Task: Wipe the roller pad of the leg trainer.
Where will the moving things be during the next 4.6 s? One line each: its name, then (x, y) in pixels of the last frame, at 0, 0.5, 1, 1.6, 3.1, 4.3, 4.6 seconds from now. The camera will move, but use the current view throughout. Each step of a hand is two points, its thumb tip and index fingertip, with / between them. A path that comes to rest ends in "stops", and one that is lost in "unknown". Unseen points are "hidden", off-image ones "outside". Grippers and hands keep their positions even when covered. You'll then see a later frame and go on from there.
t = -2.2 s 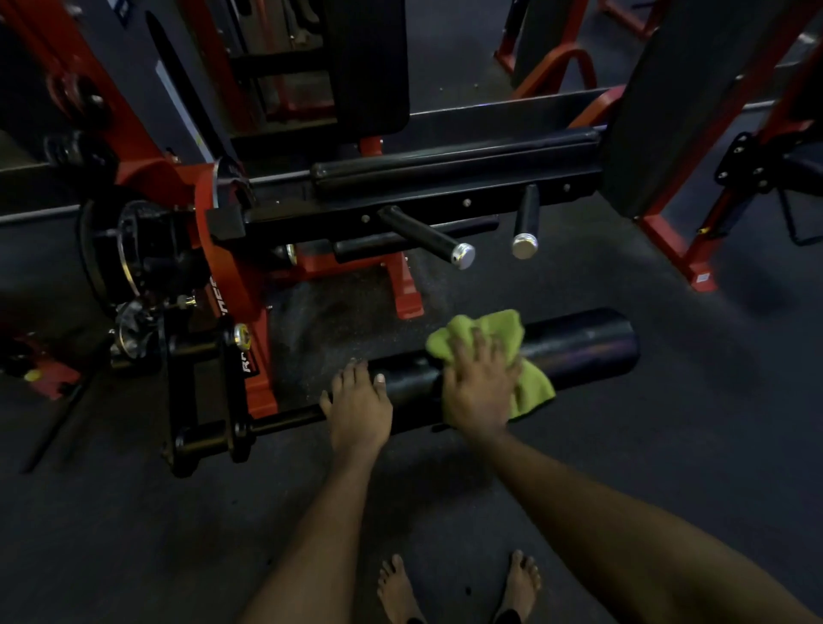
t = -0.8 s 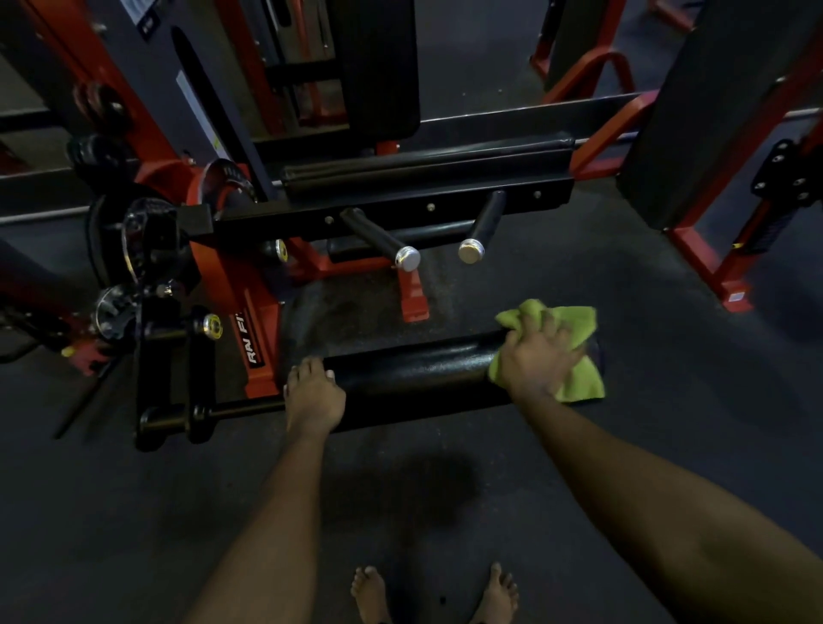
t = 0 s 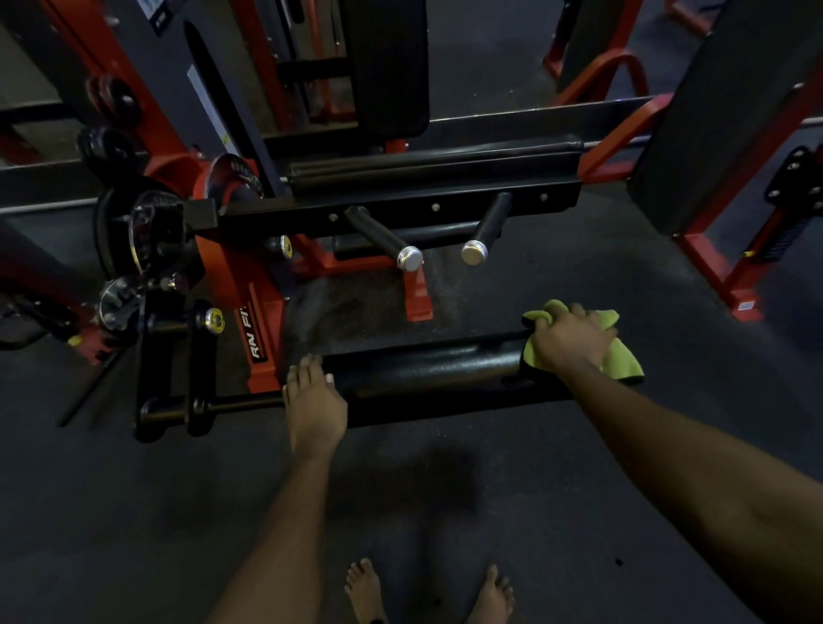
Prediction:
yellow-green cleaning cloth: (585, 345) (557, 349) (484, 350) (506, 354) (352, 365) (487, 353) (415, 362)
black cylindrical roller pad: (457, 376) (451, 377) (450, 375) (448, 377) (430, 373) stops
left hand: (327, 379)/(314, 358) (327, 400)/(312, 374) (312, 395)/(313, 371) (295, 390)/(300, 360) (297, 395)/(302, 371) (296, 390)/(298, 362) (296, 388)/(299, 364)
right hand: (547, 323)/(551, 316) (526, 349)/(531, 329) (436, 346)/(446, 340) (467, 345)/(481, 335) (304, 350)/(328, 349) (458, 337)/(479, 324) (377, 358)/(393, 345)

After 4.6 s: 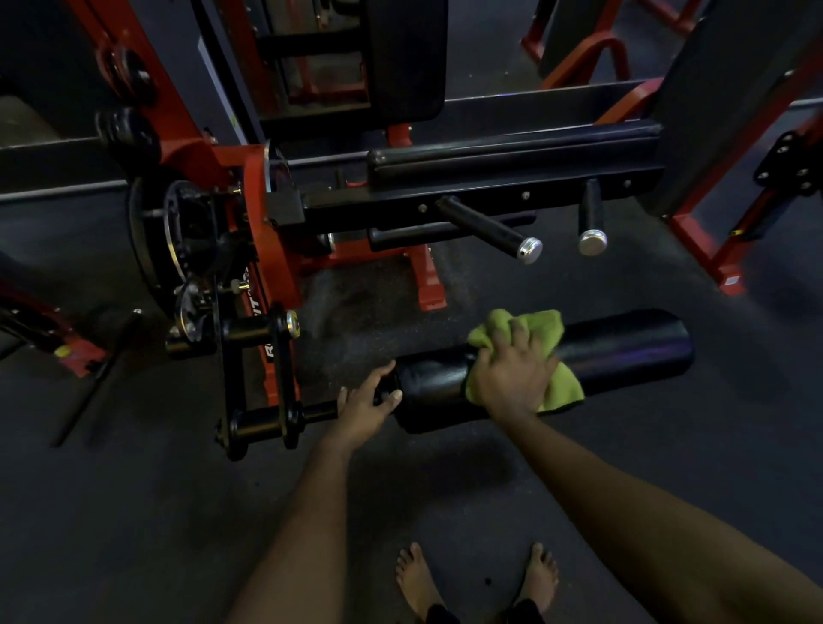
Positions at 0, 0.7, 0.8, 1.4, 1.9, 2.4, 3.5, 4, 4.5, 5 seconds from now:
yellow-green cleaning cloth: (525, 355) (465, 372) (463, 372) (460, 373) (508, 358) (475, 364) (577, 349) (676, 337) (593, 354) (599, 355)
left hand: (397, 390)/(390, 363) (403, 390)/(387, 361) (404, 390)/(389, 360) (402, 393)/(388, 363) (403, 392)/(391, 361) (397, 386)/(390, 360) (425, 352)/(407, 361) (426, 352)/(408, 361) (425, 354)/(411, 361) (430, 342)/(415, 337)
right hand: (486, 353)/(492, 339) (425, 392)/(432, 361) (420, 381)/(430, 357) (414, 384)/(424, 357) (469, 357)/(472, 337) (434, 369)/(439, 351) (545, 356)/(541, 334) (635, 332)/(636, 319) (571, 384)/(564, 347) (567, 372)/(567, 349)

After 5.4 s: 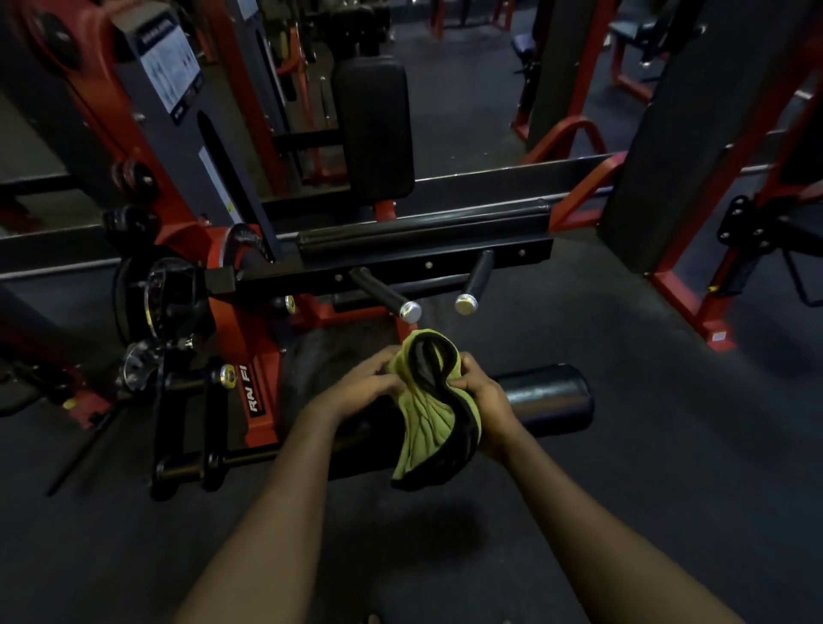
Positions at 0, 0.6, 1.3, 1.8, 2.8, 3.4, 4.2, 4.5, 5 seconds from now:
yellow-green cleaning cloth: (433, 408) (422, 427) (463, 414) (554, 391) (504, 392) (500, 391) (353, 424) (359, 425) (430, 403)
left hand: (400, 393)/(419, 356) (412, 396)/(399, 396) (329, 406)/(328, 404) (327, 402)/(327, 405) (317, 421)/(320, 427) (308, 420)/(314, 406) (309, 431)/(310, 421) (307, 429)/(308, 418) (307, 428)/(308, 413)
right hand: (447, 385)/(439, 369) (453, 396)/(451, 391) (419, 395)/(435, 377) (535, 365)/(547, 359) (468, 369)/(478, 364) (468, 368)/(477, 367) (315, 408)/(327, 380) (312, 401)/(337, 389) (400, 381)/(417, 383)

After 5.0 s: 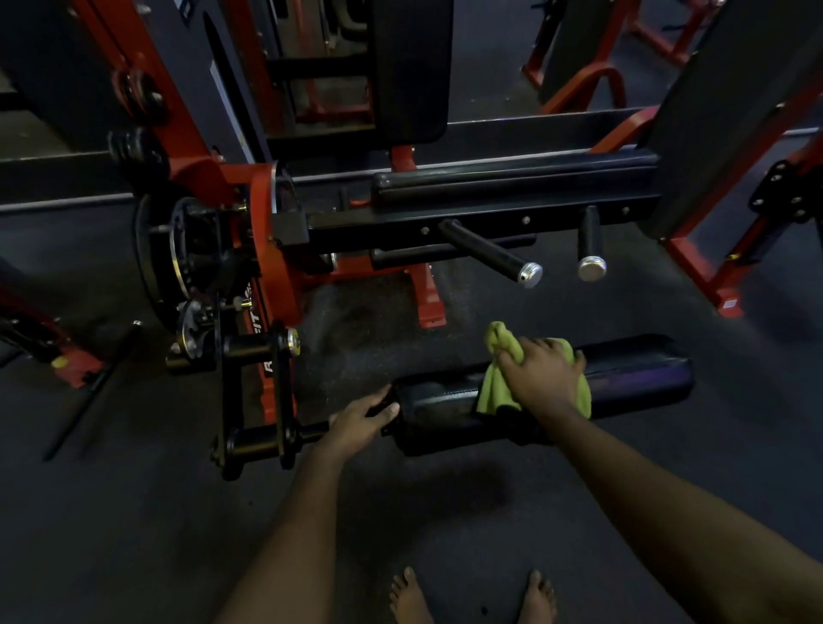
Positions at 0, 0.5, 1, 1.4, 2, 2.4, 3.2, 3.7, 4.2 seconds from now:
yellow-green cleaning cloth: (534, 376) (469, 380) (466, 393) (467, 404) (532, 378) (466, 401) (526, 388) (657, 368) (644, 373)
left hand: (397, 402)/(388, 383) (397, 403)/(388, 382) (407, 401)/(400, 378) (405, 405)/(397, 386) (403, 405)/(395, 378) (407, 400)/(400, 383) (423, 372)/(411, 379) (434, 374)/(407, 379) (434, 375)/(407, 383)
right hand: (501, 351)/(512, 352) (417, 359)/(444, 360) (416, 368)/(434, 358) (419, 395)/(433, 370) (492, 354)/(506, 350) (423, 394)/(435, 370) (482, 381)/(488, 361) (634, 351)/(635, 338) (619, 362)/(617, 341)

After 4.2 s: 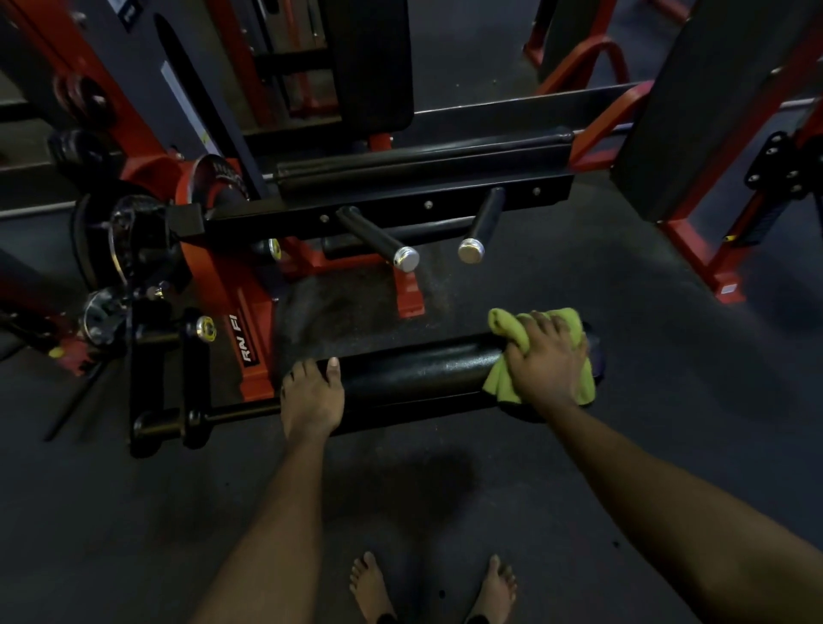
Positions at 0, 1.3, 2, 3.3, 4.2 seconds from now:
yellow-green cleaning cloth: (541, 358) (565, 338) (547, 352) (354, 371) (425, 357)
black cylindrical roller pad: (447, 378) (449, 377) (439, 378) (438, 374) (430, 375)
left hand: (330, 360)/(313, 368) (331, 390)/(310, 384) (296, 388)/(301, 387) (296, 386)/(301, 363) (295, 390)/(298, 362)
right hand: (514, 346)/(521, 325) (538, 316)/(548, 318) (514, 331)/(523, 328) (306, 352)/(327, 348) (392, 339)/(405, 339)

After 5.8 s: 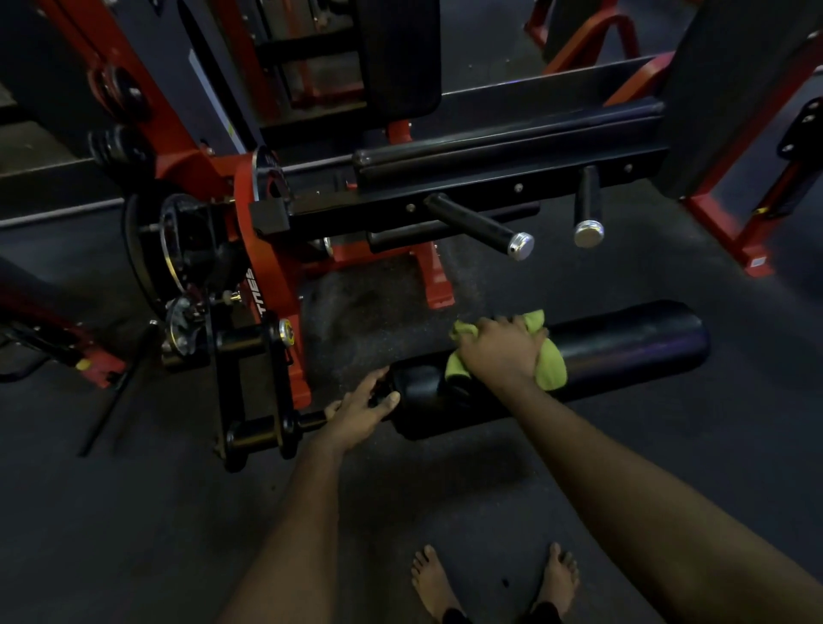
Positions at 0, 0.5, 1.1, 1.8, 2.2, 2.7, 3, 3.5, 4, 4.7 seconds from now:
yellow-green cleaning cloth: (507, 354) (561, 348) (605, 344) (659, 327) (554, 349) (509, 367) (604, 350) (607, 356) (493, 383) (633, 340)
left hand: (396, 391)/(386, 368) (399, 376)/(399, 352) (414, 354)/(410, 368) (426, 388)/(407, 367) (416, 405)/(413, 383) (402, 373)/(408, 378) (416, 366)/(409, 355) (408, 375)/(413, 370) (389, 363)/(393, 359) (400, 368)/(406, 360)
right hand: (467, 332)/(479, 336) (527, 337)/(531, 328) (573, 334)/(570, 318) (624, 304)/(622, 294) (514, 335)/(512, 326) (476, 367)/(475, 346) (577, 347)/(578, 324) (567, 348)/(564, 332) (465, 389)/(463, 354) (596, 331)/(588, 314)

